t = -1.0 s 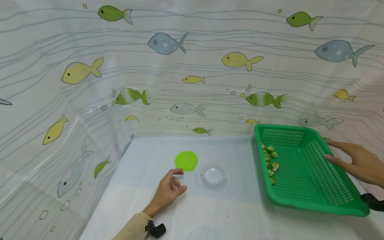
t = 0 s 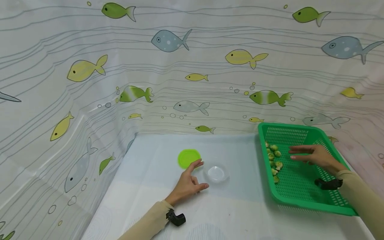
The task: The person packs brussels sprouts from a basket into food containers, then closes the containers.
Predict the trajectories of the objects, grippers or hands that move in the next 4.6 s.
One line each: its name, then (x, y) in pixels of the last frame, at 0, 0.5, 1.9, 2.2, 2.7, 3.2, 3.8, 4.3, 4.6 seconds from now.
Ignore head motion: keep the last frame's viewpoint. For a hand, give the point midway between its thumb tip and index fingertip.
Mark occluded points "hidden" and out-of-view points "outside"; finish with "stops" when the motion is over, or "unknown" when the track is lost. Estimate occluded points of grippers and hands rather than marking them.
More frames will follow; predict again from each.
pale green brussels sprout: (279, 165) (279, 165) (279, 165) (279, 165) (280, 159) (284, 144) (264, 140) (242, 144) (229, 150)
left hand: (202, 174) (204, 173) (210, 171) stops
right hand: (290, 153) (281, 162) (276, 168) (276, 167) (279, 162) (284, 146) (264, 142) (241, 147) (227, 152)

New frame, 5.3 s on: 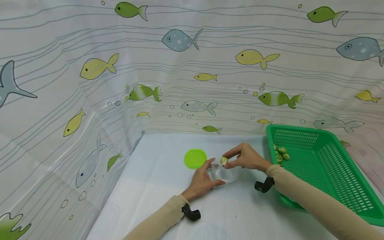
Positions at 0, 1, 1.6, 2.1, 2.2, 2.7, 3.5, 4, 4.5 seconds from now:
pale green brussels sprout: (224, 161) (221, 164) (221, 167) (221, 170) stops
right hand: (221, 163) (217, 166) (217, 170) (217, 172) (217, 172) (217, 173) (235, 154) (279, 141) (284, 156)

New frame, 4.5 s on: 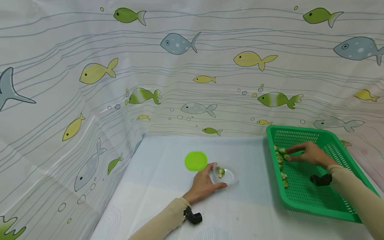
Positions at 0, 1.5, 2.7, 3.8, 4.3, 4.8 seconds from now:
green brussels sprout: (287, 157) (287, 157) (287, 139) (237, 145) (227, 156) (225, 167)
right hand: (285, 156) (285, 158) (287, 140) (235, 147) (224, 157) (222, 168)

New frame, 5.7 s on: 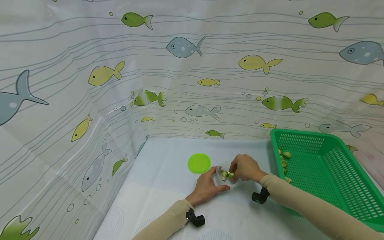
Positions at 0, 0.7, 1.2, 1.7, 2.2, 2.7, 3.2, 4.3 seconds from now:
light green oval brussels sprout: (287, 155) (287, 155) (287, 155) (287, 155) (287, 155) (287, 154) (287, 154) (287, 143)
right hand: (228, 178) (229, 179) (232, 169) (275, 137) (290, 150) (285, 154) (285, 156) (287, 144)

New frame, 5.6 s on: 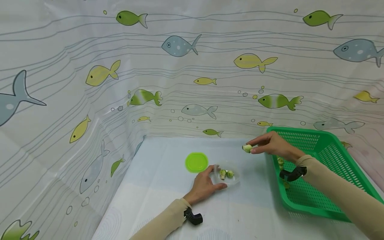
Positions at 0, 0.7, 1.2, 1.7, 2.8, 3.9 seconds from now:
light green oval brussels sprout: (247, 148) (228, 167) (225, 175) (227, 178) (230, 181) (230, 181)
right hand: (247, 149) (226, 167) (223, 177) (224, 180) (236, 155) (274, 148)

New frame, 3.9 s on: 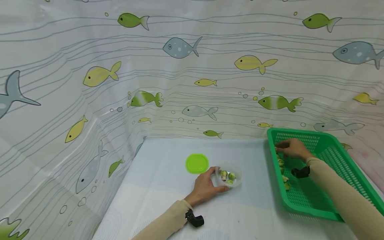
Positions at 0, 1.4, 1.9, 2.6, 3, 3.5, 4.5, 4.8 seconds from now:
small yellowish brussels sprout: (277, 150) (284, 144) (280, 140) (263, 141) (254, 144) (240, 155) (224, 176) (223, 176)
right hand: (274, 149) (283, 144) (280, 141) (263, 142) (253, 145) (238, 156) (222, 179) (220, 178)

